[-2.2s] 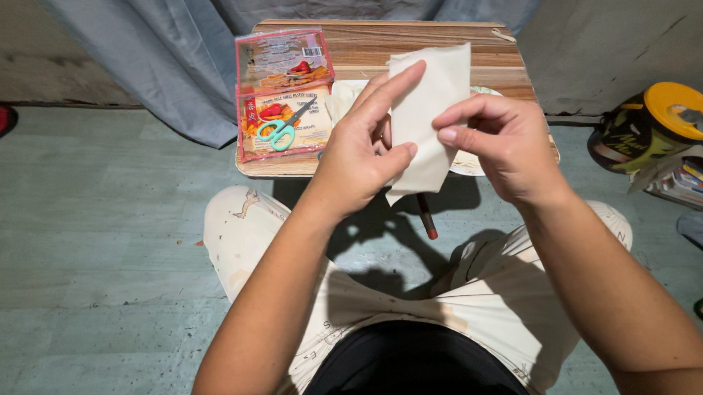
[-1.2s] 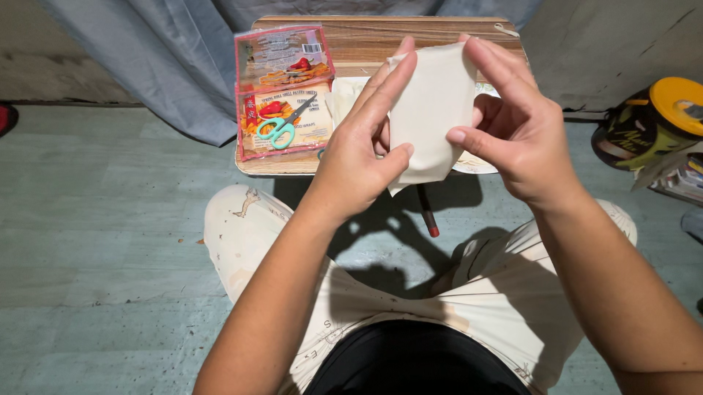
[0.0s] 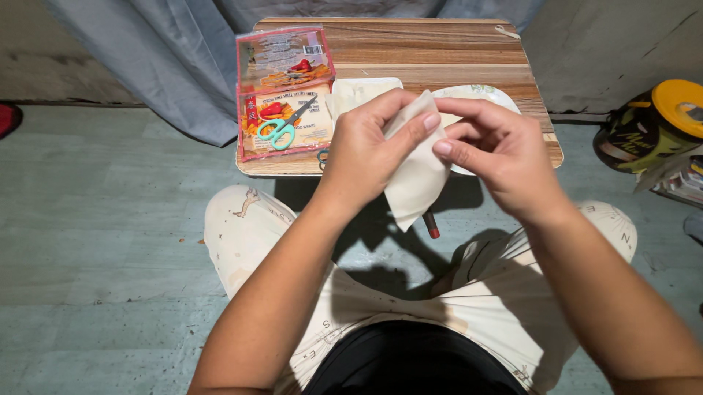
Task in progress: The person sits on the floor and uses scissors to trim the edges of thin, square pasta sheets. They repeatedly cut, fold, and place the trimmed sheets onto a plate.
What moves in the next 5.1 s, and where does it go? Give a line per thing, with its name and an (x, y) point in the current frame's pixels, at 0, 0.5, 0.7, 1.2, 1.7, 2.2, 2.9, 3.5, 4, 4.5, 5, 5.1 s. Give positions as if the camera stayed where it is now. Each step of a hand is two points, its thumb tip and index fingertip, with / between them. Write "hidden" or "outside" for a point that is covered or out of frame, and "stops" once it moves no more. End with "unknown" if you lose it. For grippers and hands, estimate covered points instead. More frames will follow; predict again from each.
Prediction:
thin white pastry sheet: (417, 165) (411, 157) (411, 155) (406, 149) (416, 146) (413, 167) (458, 118) (473, 119) (463, 115) (446, 115) (416, 133) (413, 133)
dark blue-handled scissors: (323, 159) (323, 159) (323, 159) (323, 159) (323, 159) (323, 159) (323, 159) (323, 159) (323, 159) (323, 159) (347, 158) (349, 158)
left hand: (433, 123)/(430, 117) (415, 101)/(411, 106) (406, 100)/(401, 106) (382, 92)/(379, 97) (387, 96)/(384, 98) (421, 132)/(426, 117) (440, 118)/(441, 83) (447, 147)/(453, 108) (442, 163)/(442, 104) (417, 166)/(416, 114) (331, 162)/(336, 156) (335, 166)/(336, 160)
right hand: (442, 149)/(436, 108) (436, 172)/(441, 152) (447, 179)/(441, 174) (458, 186)/(451, 183) (486, 165)/(477, 166) (435, 194)/(426, 190) (486, 170)/(485, 120) (497, 111)/(499, 76) (476, 123)/(479, 90) (448, 123)/(461, 86) (417, 144)/(419, 107) (414, 145)/(415, 107)

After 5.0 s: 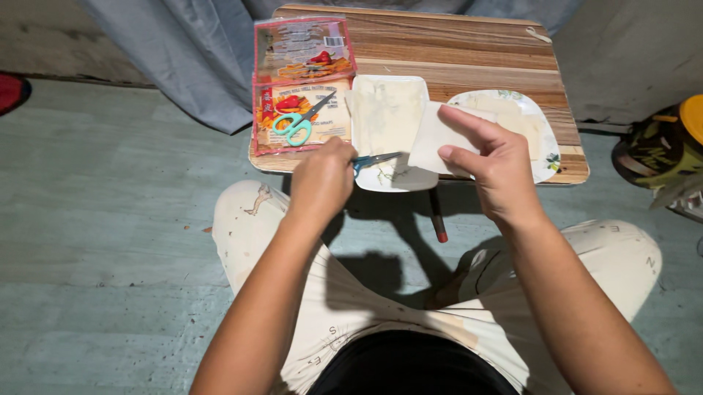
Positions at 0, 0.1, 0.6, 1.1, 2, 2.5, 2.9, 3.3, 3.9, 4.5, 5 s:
thin white pastry sheet: (442, 139) (438, 139) (450, 131) (478, 110) (507, 96) (514, 94) (514, 95) (505, 106) (517, 97) stops
dark blue-handled scissors: (367, 161) (368, 161) (372, 161) (404, 143) (446, 179) (465, 183) (471, 176) (470, 171) (460, 178) (473, 179) (475, 173)
left hand: (348, 163)/(353, 157) (351, 167)/(353, 161) (347, 170)/(353, 161) (390, 175)/(392, 158) (428, 222)/(460, 212) (442, 230)/(473, 226) (449, 218)/(479, 218) (453, 211)/(486, 205) (440, 218)/(474, 217) (451, 225)/(486, 223) (451, 218)/(488, 217)
right hand: (442, 152)/(446, 112) (438, 153)/(441, 112) (448, 147)/(459, 100) (471, 130)/(496, 79) (511, 117)/(538, 64) (519, 118)/(545, 64) (523, 122)/(550, 67) (507, 132)/(533, 74) (523, 124)/(552, 69) (527, 125)/(555, 68) (529, 123)/(554, 71)

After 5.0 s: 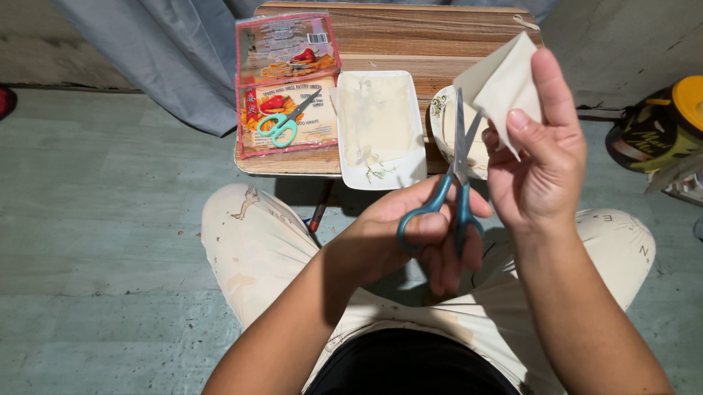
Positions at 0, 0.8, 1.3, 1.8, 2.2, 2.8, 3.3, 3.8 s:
thin white pastry sheet: (503, 87) (509, 93) (516, 94) (519, 88) (516, 84) (506, 99) stops
left hand: (435, 219)/(475, 214) (443, 208)/(483, 207) (446, 219)/(480, 205) (452, 225)/(474, 211) (439, 226)/(480, 222) (441, 215)/(482, 208) (447, 218)/(479, 206) (449, 222)/(477, 207)
right hand: (514, 116)/(538, 61) (506, 135)/(537, 63) (515, 132)/(546, 62) (515, 128)/(552, 53) (510, 132)/(554, 44) (500, 151)/(534, 68) stops

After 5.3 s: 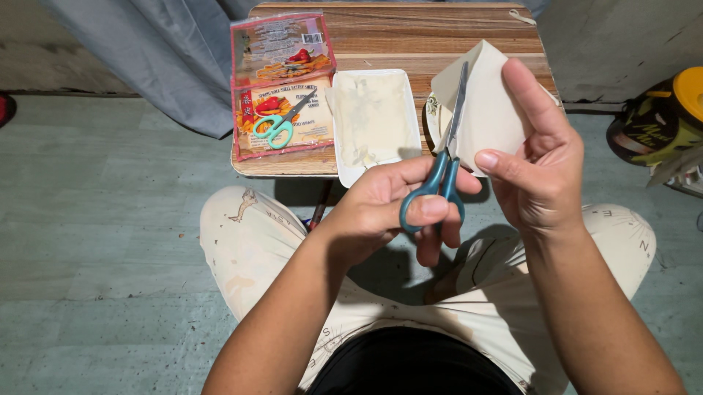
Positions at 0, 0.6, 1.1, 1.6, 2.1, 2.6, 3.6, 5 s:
thin white pastry sheet: (483, 106) (482, 125) (489, 115) (482, 125) (483, 125) (482, 123) (489, 118) (491, 100)
dark blue-handled scissors: (448, 154) (455, 167) (454, 166) (453, 164) (452, 158) (450, 157) (445, 151) (452, 157)
left hand: (439, 207)/(470, 188) (446, 219)/(473, 200) (443, 216)/(471, 202) (443, 215)/(472, 198) (447, 210)/(471, 193) (448, 207)/(471, 191) (437, 202)/(467, 185) (443, 208)/(485, 188)
right hand: (480, 158)/(507, 76) (500, 126)/(507, 82) (499, 137)/(522, 72) (482, 154)/(500, 79) (482, 153)/(501, 79) (480, 153)/(501, 79) (476, 166)/(506, 75) (483, 155)/(513, 75)

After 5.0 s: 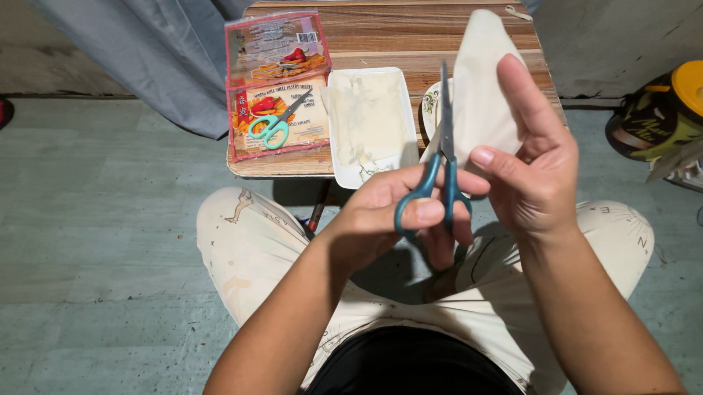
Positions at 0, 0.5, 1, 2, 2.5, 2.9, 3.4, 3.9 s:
thin white pastry sheet: (483, 99) (489, 97) (483, 100) (482, 104) (486, 100) (479, 106) (481, 110) (472, 117)
dark blue-handled scissors: (444, 157) (442, 152) (439, 150) (439, 150) (445, 157) (439, 148) (441, 148) (432, 139)
left hand: (435, 208)/(478, 187) (435, 205)/(467, 185) (427, 202)/(467, 184) (434, 202)/(464, 182) (444, 211)/(471, 188) (435, 206)/(471, 178) (441, 206)/(468, 180) (423, 193)/(462, 171)
right hand: (476, 154)/(506, 73) (482, 150)/(513, 69) (478, 158)/(507, 74) (478, 160)/(508, 66) (487, 132)/(501, 83) (479, 148)/(492, 79) (483, 148)/(494, 78) (476, 157)/(486, 87)

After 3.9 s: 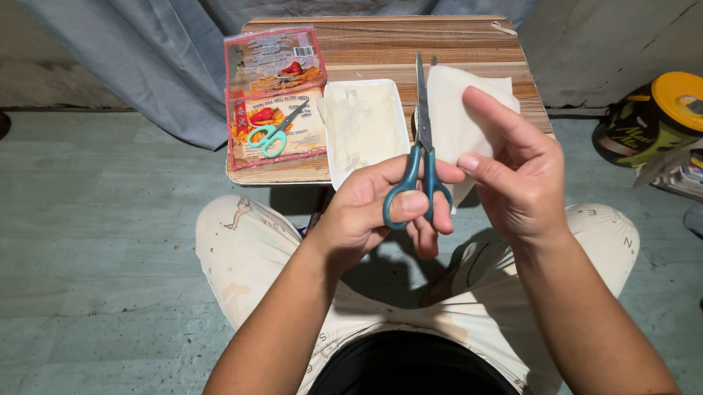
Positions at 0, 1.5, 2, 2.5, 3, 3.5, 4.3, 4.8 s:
thin white pastry sheet: (461, 125) (471, 144) (471, 153) (453, 185) (463, 182) (485, 134) (480, 121) (468, 127)
dark blue-handled scissors: (423, 147) (361, 168) (362, 168) (360, 185) stops
left hand: (415, 198)/(452, 176) (356, 186)/(349, 177) (350, 180)/(348, 175) (422, 144)/(422, 125) (452, 137)/(457, 128) (442, 123)/(456, 106) (454, 88)/(481, 77) (454, 100)/(483, 89)
right hand: (466, 163)/(474, 98) (496, 149)/(501, 101) (494, 154)/(495, 108) (467, 185)/(452, 173) (466, 216)/(451, 202) (525, 147)/(520, 138) (498, 156)/(487, 150) (481, 163)/(468, 157)

